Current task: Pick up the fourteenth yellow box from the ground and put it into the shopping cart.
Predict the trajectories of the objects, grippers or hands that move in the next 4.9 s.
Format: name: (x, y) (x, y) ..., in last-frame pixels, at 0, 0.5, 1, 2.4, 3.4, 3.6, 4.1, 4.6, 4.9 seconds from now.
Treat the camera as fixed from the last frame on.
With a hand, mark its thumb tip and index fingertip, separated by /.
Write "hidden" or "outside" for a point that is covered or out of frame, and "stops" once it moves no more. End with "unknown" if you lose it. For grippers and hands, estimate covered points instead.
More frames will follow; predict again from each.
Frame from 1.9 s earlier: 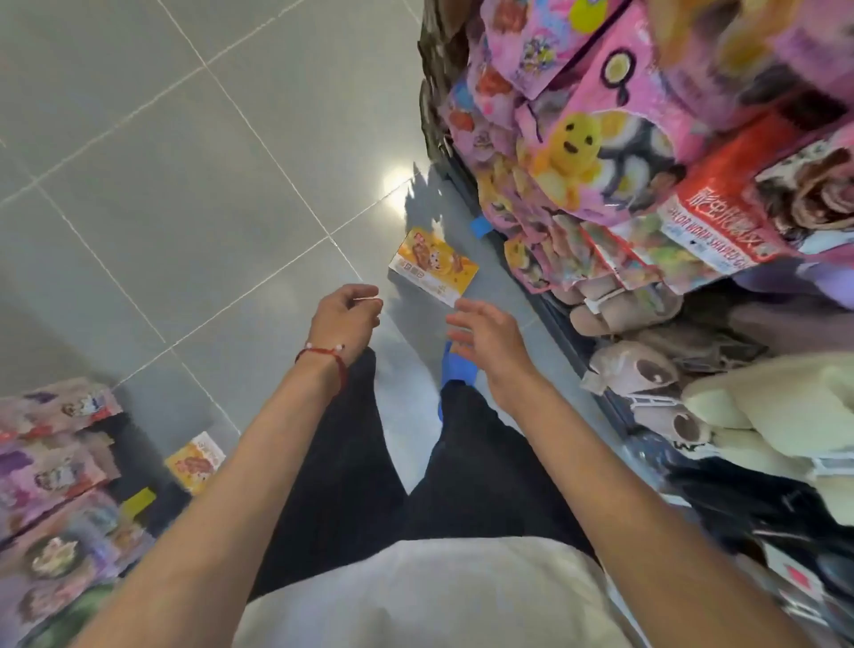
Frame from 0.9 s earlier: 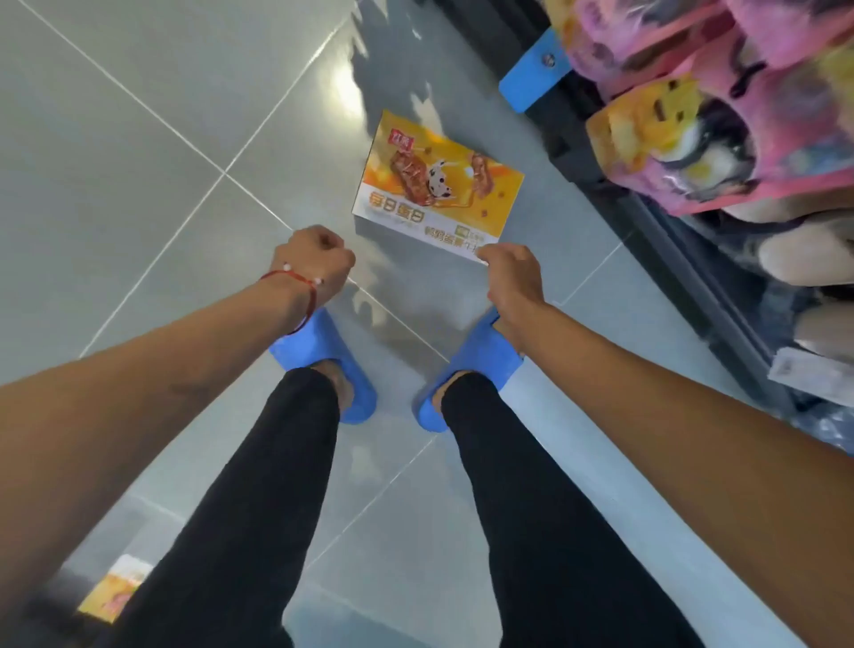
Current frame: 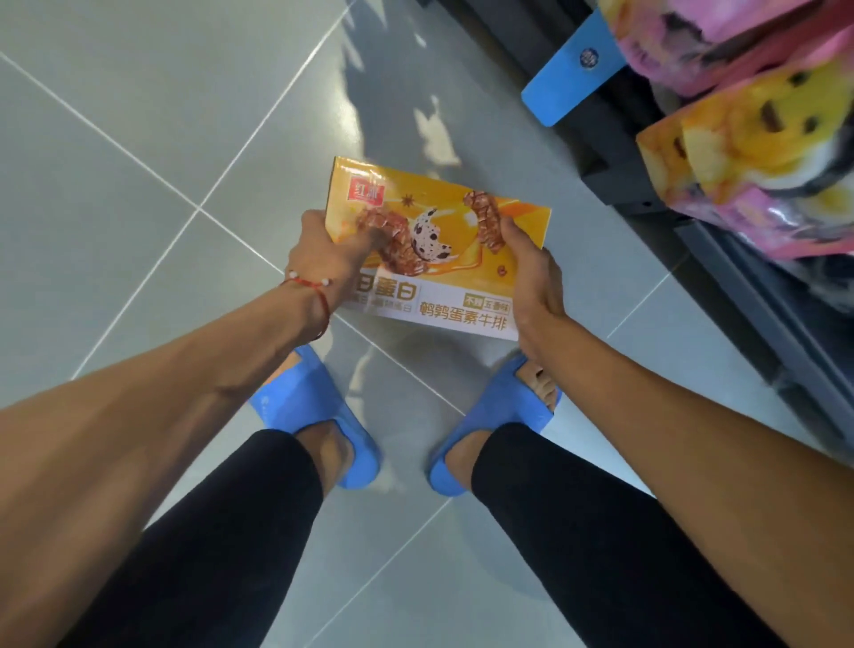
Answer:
yellow and white snack box: (438, 249) (330, 510) hidden hidden hidden hidden hidden hidden outside
left hand: (384, 229)/(347, 226) (169, 390)/(117, 411) unknown
right hand: (500, 221)/(491, 247) (522, 356)/(504, 365) unknown

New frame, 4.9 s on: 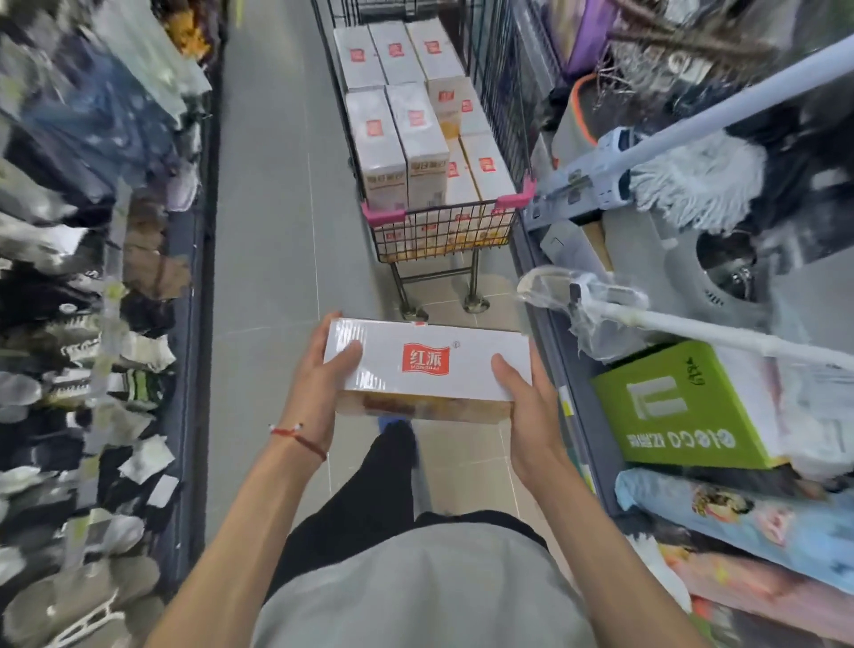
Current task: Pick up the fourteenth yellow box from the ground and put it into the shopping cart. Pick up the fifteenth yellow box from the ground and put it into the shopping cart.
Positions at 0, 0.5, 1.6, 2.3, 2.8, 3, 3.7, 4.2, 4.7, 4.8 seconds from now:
yellow and white snack box: (427, 367) (463, 225) (483, 164) (456, 179) (459, 177) (457, 181) (478, 165) stops
left hand: (359, 342)/(351, 320) (421, 116)/(422, 96) (482, 51)/(484, 51) (460, 82)/(454, 86) (442, 78)/(451, 65) (434, 98)/(446, 76) (418, 111)/(436, 99) (374, 209)/(400, 210) (361, 398)/(380, 417) (373, 448)/(392, 467)
right hand: (490, 359)/(501, 334) (516, 183)/(532, 176) (508, 114)/(538, 135) (459, 139)/(493, 156) (458, 134)/(489, 146) (457, 132)/(491, 150) (436, 156)/(444, 154) (356, 282)/(377, 286) (299, 469)/(314, 481) (303, 519)/(314, 532)

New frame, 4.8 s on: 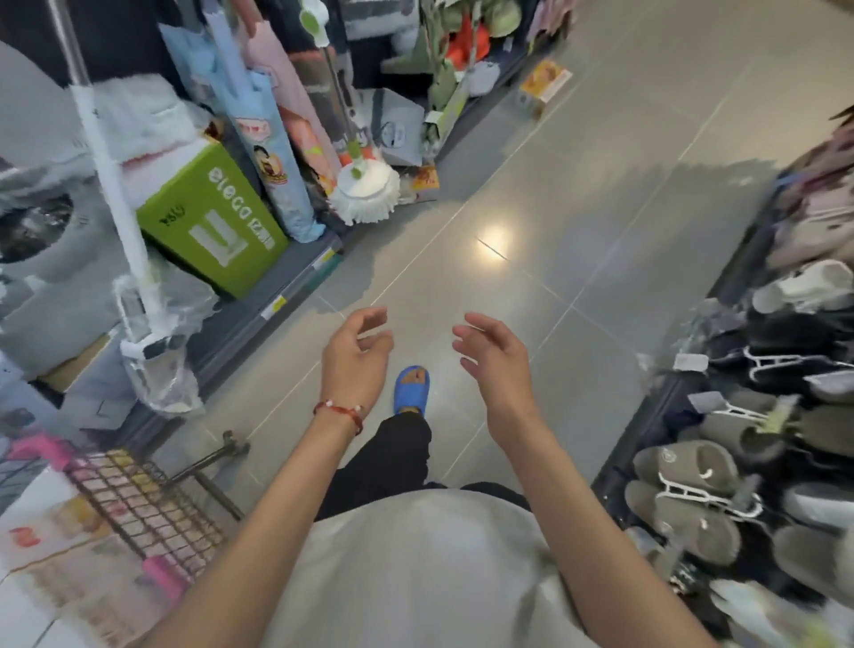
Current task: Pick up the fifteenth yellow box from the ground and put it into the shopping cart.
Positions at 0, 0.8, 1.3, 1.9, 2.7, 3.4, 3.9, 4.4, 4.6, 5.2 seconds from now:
left hand: (383, 335)/(385, 312) (537, 99)/(547, 83) outside outside outside outside (598, 26)/(598, 19) (550, 80)/(544, 90) (542, 79)/(532, 101) (558, 79)/(549, 93)
right hand: (463, 336)/(462, 321) (608, 114)/(611, 106) outside outside outside outside outside (569, 55)/(568, 56) (557, 65)/(559, 68) (563, 62)/(567, 60)

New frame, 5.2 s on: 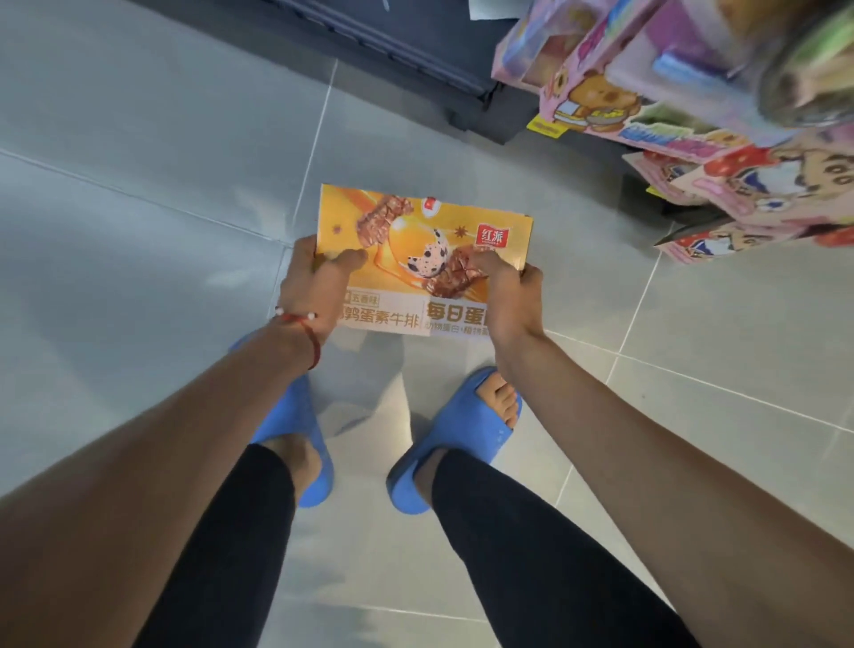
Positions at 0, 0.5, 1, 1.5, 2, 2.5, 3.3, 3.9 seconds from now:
yellow and white snack box: (419, 262) (123, 588) hidden hidden hidden hidden hidden hidden
right hand: (474, 255)/(492, 267) (339, 424)/(415, 548) unknown

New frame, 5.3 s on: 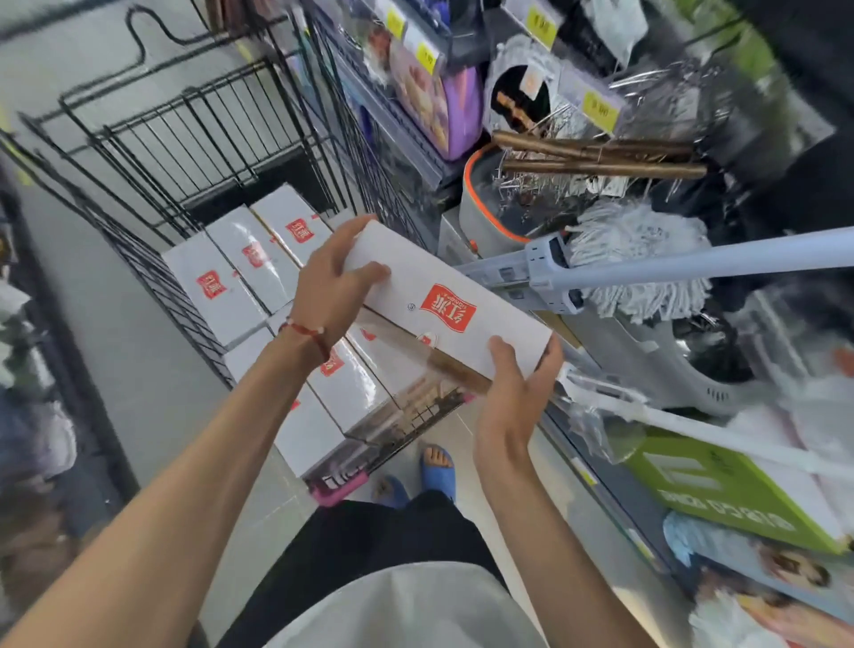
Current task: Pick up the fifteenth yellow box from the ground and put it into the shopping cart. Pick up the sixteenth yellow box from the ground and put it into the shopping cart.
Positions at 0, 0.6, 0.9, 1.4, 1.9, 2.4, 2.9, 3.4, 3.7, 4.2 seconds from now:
yellow and white snack box: (444, 307) (376, 247) (347, 253) (327, 241) (327, 164) (341, 181) (345, 211) stops
left hand: (385, 265)/(378, 223) (322, 206)/(333, 164) (291, 198)/(308, 147) (272, 191)/(290, 148) (284, 120)/(299, 92) (306, 148)/(320, 130) (321, 179)/(327, 160) (313, 199)/(322, 173) (322, 246)/(341, 228) (305, 522)/(335, 523)
right hand: (494, 345)/(536, 327) (390, 274)/(456, 274) (365, 301)/(430, 303) (346, 287)/(405, 283) (345, 190)/(390, 194) (353, 200)/(399, 202) (351, 231)/(396, 233) (352, 267)/(365, 258) (338, 323)/(356, 313) (286, 630)/(315, 622)

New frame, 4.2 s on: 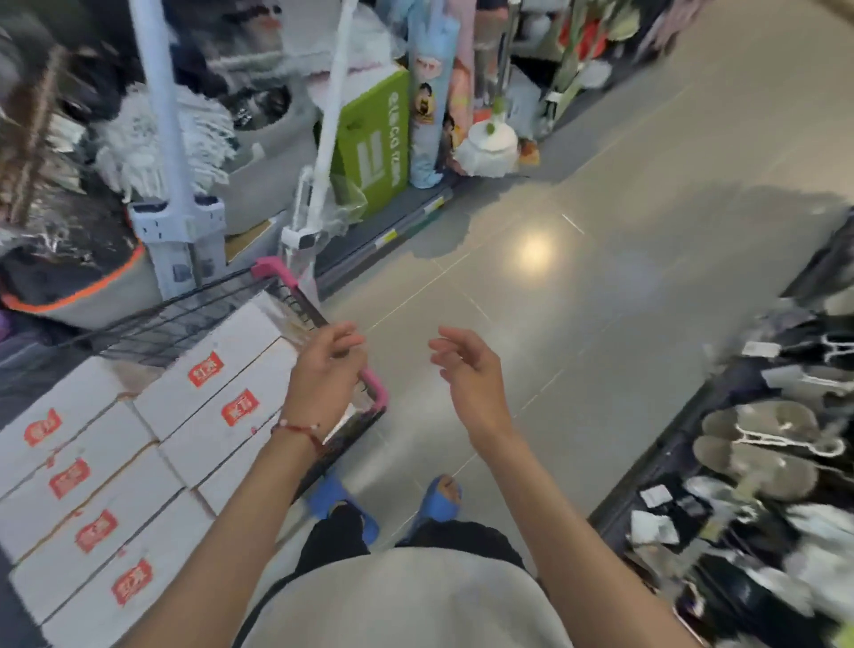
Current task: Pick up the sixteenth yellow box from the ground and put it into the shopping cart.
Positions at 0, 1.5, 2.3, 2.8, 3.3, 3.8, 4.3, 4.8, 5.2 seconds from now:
left hand: (361, 350)/(360, 324) (666, 88)/(666, 80) outside outside (632, 76)/(630, 70) (554, 161)/(553, 158) (531, 165)/(521, 172) (528, 169)/(521, 174) (525, 170)/(510, 185)
right hand: (443, 361)/(434, 337) (734, 108)/(731, 101) outside outside (656, 67)/(647, 71) (570, 153)/(565, 152) (538, 160)/(537, 156) (535, 158)/(535, 148) (550, 157)/(545, 151)

